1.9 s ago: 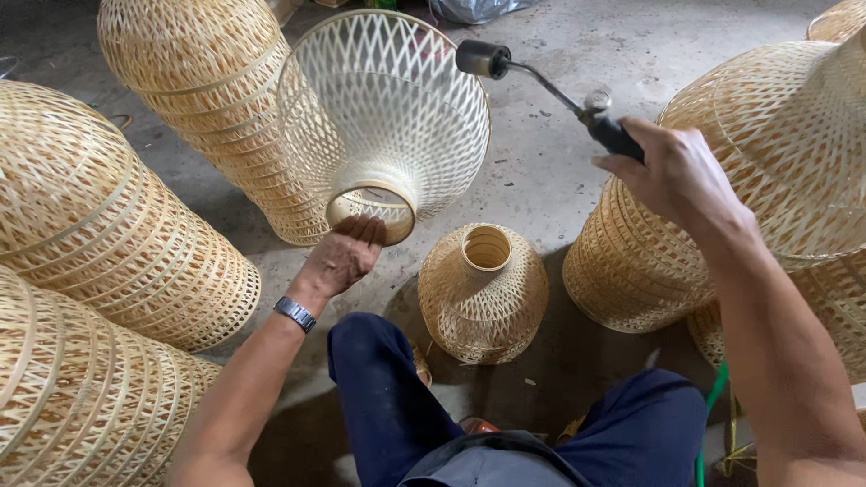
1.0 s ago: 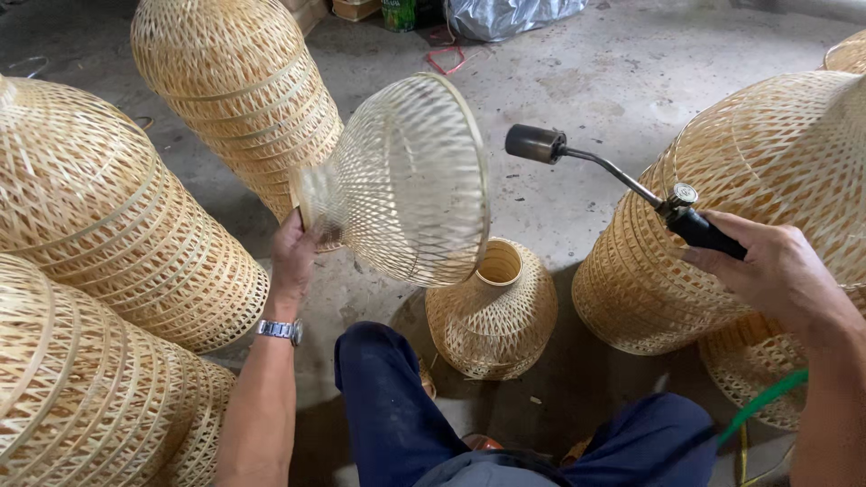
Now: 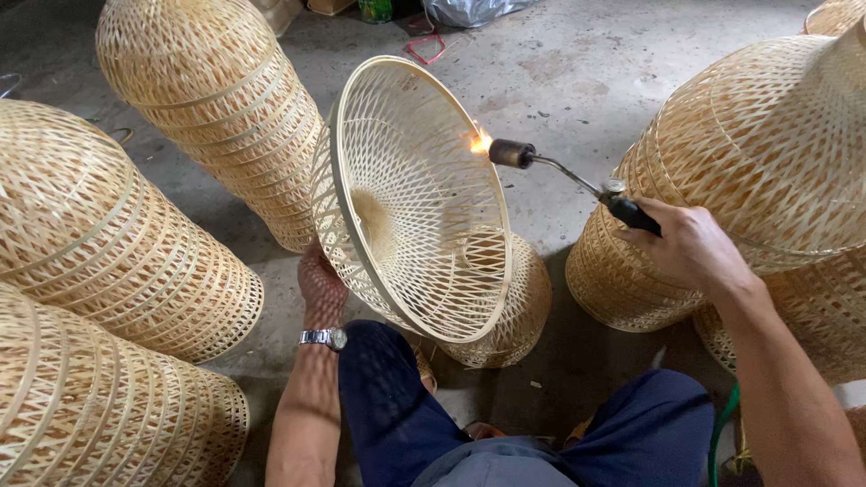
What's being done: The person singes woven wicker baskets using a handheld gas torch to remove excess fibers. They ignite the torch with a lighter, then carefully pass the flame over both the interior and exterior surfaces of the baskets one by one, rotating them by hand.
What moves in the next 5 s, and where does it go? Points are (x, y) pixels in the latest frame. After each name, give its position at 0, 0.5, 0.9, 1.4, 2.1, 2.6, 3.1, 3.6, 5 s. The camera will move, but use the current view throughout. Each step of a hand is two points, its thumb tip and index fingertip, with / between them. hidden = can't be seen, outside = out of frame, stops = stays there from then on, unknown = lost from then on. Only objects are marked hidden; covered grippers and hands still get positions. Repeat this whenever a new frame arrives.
gas torch with black handle: (575, 177) (548, 132) (613, 100) (604, 109) (539, 168) (560, 165) (545, 217) (501, 241) (423, 156)
flared woven wicker basket: (410, 203) (421, 205) (430, 243) (474, 264) (408, 211) (345, 155) (315, 135) (306, 123) (340, 136)
left hand: (319, 239)/(323, 225) (333, 252)/(350, 239) (346, 268)/(374, 254) (338, 290)/(375, 274) (314, 255)/(301, 222) (271, 228)/(224, 186) (262, 222)/(213, 189) (268, 222)/(209, 197) (258, 232)/(215, 199)
right hand: (620, 233)/(621, 206) (592, 210)/(597, 188) (601, 194)/(610, 203) (593, 202)/(604, 202) (594, 219)/(619, 229) (604, 229)/(636, 227) (603, 268)/(615, 266) (558, 287)/(576, 281) (463, 208)/(490, 206)

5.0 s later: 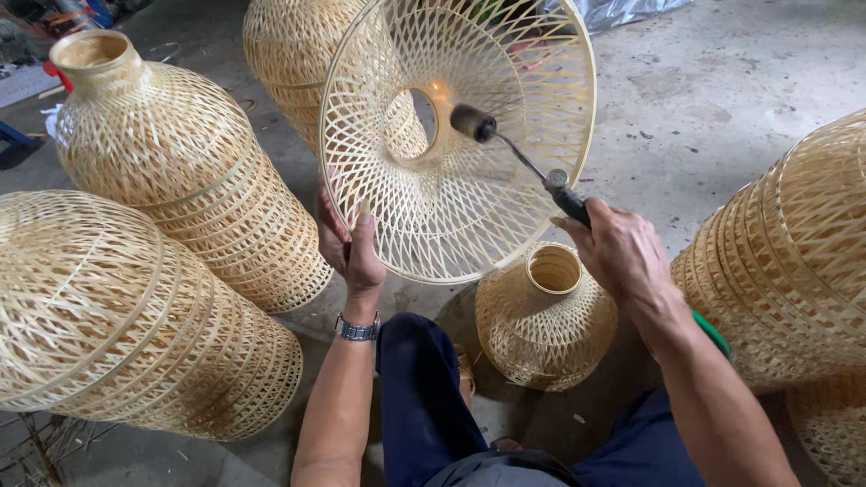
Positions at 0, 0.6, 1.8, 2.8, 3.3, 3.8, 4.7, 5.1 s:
gas torch with black handle: (528, 164) (488, 204) (586, 175) (502, 169) (515, 153) (489, 210) (522, 216) (537, 173)
flared woven wicker basket: (455, 133) (467, 125) (427, 125) (471, 146) (495, 138) (469, 109) (434, 111) (447, 116)
left hand: (362, 211)/(332, 174) (359, 203)/(336, 166) (344, 202)/(307, 167) (375, 216)/(348, 179) (377, 209)/(352, 173) (336, 183)/(309, 142) (323, 189)/(286, 152) (343, 195)/(307, 160)
right hand: (559, 223)/(587, 227) (544, 251)/(563, 244) (621, 242)/(645, 251) (547, 217)/(568, 219) (553, 223)/(565, 219) (546, 264)/(552, 241) (570, 264)/(591, 261) (565, 234)/(595, 240)

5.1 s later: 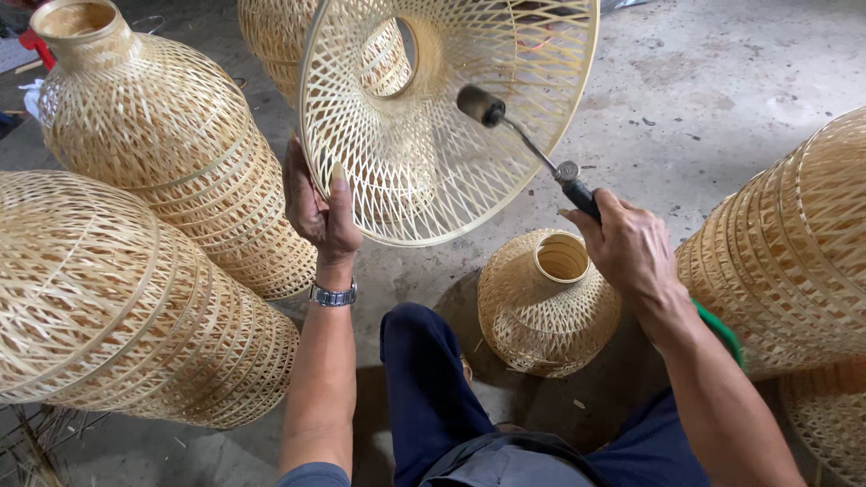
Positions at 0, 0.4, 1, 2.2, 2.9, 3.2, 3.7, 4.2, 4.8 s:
gas torch with black handle: (537, 153) (524, 158) (506, 122) (526, 127) (531, 117) (551, 122) (618, 154) (567, 138) (605, 176)
flared woven wicker basket: (444, 92) (451, 94) (465, 101) (479, 111) (464, 117) (411, 123) (362, 257) (374, 329) (382, 347)
left hand: (335, 176)/(297, 140) (343, 182)/(303, 144) (349, 185)/(314, 145) (366, 183)/(336, 147) (357, 181)/(330, 144) (309, 175)/(280, 138) (330, 246)/(319, 219) (385, 375)/(397, 342) (382, 362)/(333, 326)
right hand: (564, 216)/(594, 222) (559, 212)/(587, 215) (541, 188)/(566, 190) (553, 191)/(580, 196) (580, 193)/(602, 188) (585, 200)/(604, 193) (632, 245)/(648, 238) (579, 257)/(594, 251) (589, 272)/(604, 268)

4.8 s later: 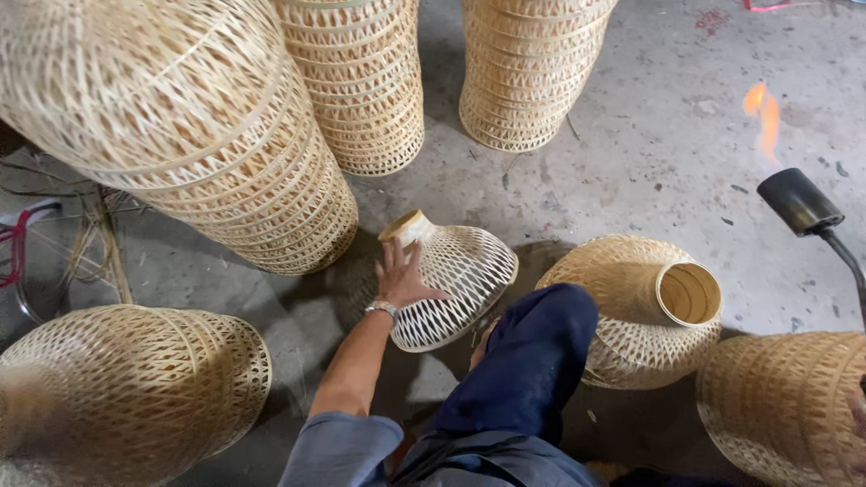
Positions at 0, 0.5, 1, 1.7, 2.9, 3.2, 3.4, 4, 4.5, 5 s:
gas torch with black handle: (846, 257) (863, 248) (813, 241) (780, 404) (796, 396) (827, 370) (815, 336) (741, 327) (784, 347) (811, 358)
flared woven wicker basket: (448, 281) (447, 306) (418, 237) (430, 228) stops
left hand: (449, 298)/(419, 240) (428, 285)/(412, 238) (419, 245)/(421, 225) (445, 272)/(431, 252) (573, 298)/(567, 300) (573, 299)/(569, 302) (574, 301)/(570, 303) (573, 294)/(567, 298) (570, 299)/(567, 302) (577, 305)/(570, 306)
right hand: (741, 346)/(757, 349) (764, 372)/(778, 378) (759, 364)/(772, 373) outside (832, 458)/(861, 468) (854, 424)/outside (841, 384)/outside (763, 365)/(807, 390) (809, 386)/(846, 396) (833, 414)/outside

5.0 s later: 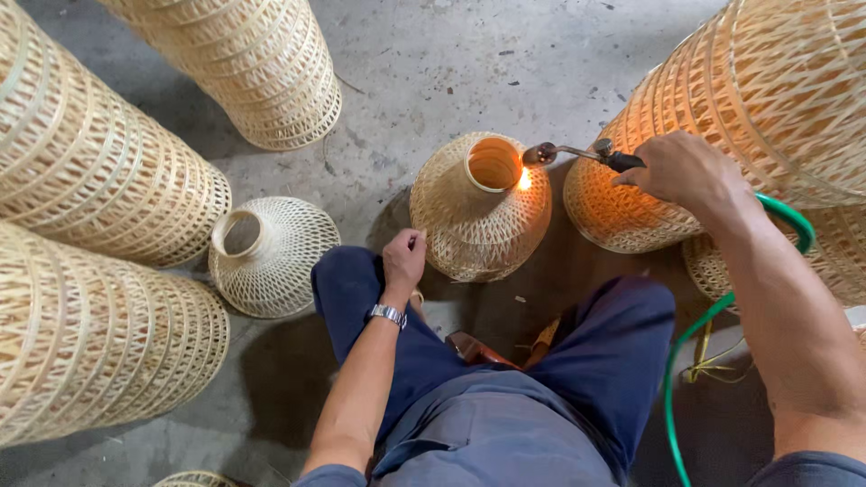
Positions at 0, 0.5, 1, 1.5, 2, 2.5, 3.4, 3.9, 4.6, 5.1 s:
gas torch with black handle: (585, 153) (599, 167) (640, 183) (617, 191) (551, 187) (542, 176) (522, 187) (515, 188) (515, 164) (525, 170)
flared woven wicker basket: (480, 204) (483, 204) (476, 208) (472, 126) (431, 31) (379, 16) (367, 21) (368, 38) (356, 40) (356, 32)
left hand: (423, 232)/(420, 236) (496, 217)/(493, 190) (491, 202)/(489, 203) (470, 157)/(459, 158) (335, 90)/(342, 80) (296, 83)/(303, 67) (283, 95)/(283, 72) (286, 96)/(286, 76) (293, 102)/(298, 84) (278, 99)/(286, 92)
right hand: (618, 184)/(651, 181) (625, 199)/(647, 196) (670, 240)/(684, 229) (653, 257)/(666, 238) (602, 264)/(619, 241) (563, 256)/(579, 246) (554, 244)/(569, 239) (540, 249)/(551, 245) (535, 234)/(545, 232) (551, 230)/(559, 225)

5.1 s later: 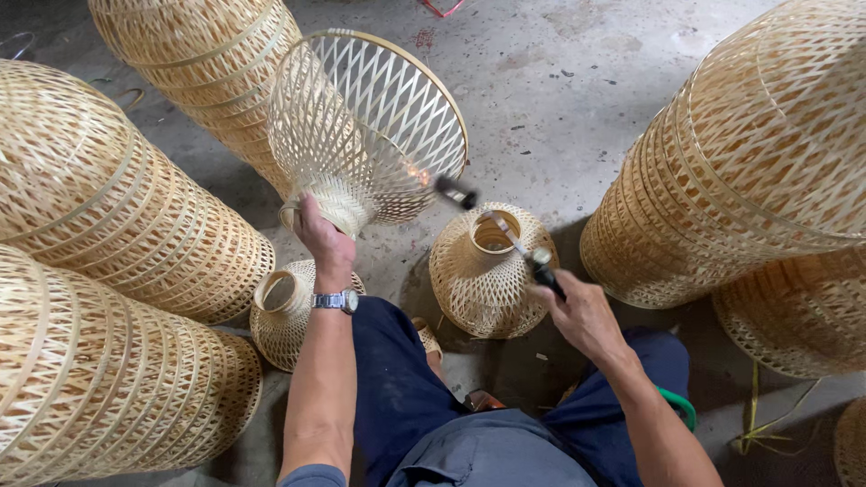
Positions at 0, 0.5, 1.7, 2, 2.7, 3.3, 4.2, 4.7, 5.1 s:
gas torch with black handle: (510, 237) (511, 237) (512, 241) (523, 241) (503, 238) (491, 241) (515, 219) (493, 226) (489, 224)
left hand: (300, 194)/(307, 187) (293, 192)/(303, 175) (308, 198)/(312, 181) (307, 197)/(314, 180) (314, 192)/(312, 174) (317, 189)/(314, 173) (315, 190)/(315, 174) (314, 188)/(315, 171) (317, 188)/(326, 175)
right hand: (537, 289)/(547, 284) (547, 283)/(557, 282) (541, 285)/(556, 283) (551, 289)/(563, 287) (538, 286)/(550, 280) (528, 285)/(543, 278) (547, 270)/(564, 269) (530, 280)/(542, 270) (517, 288)/(530, 279)

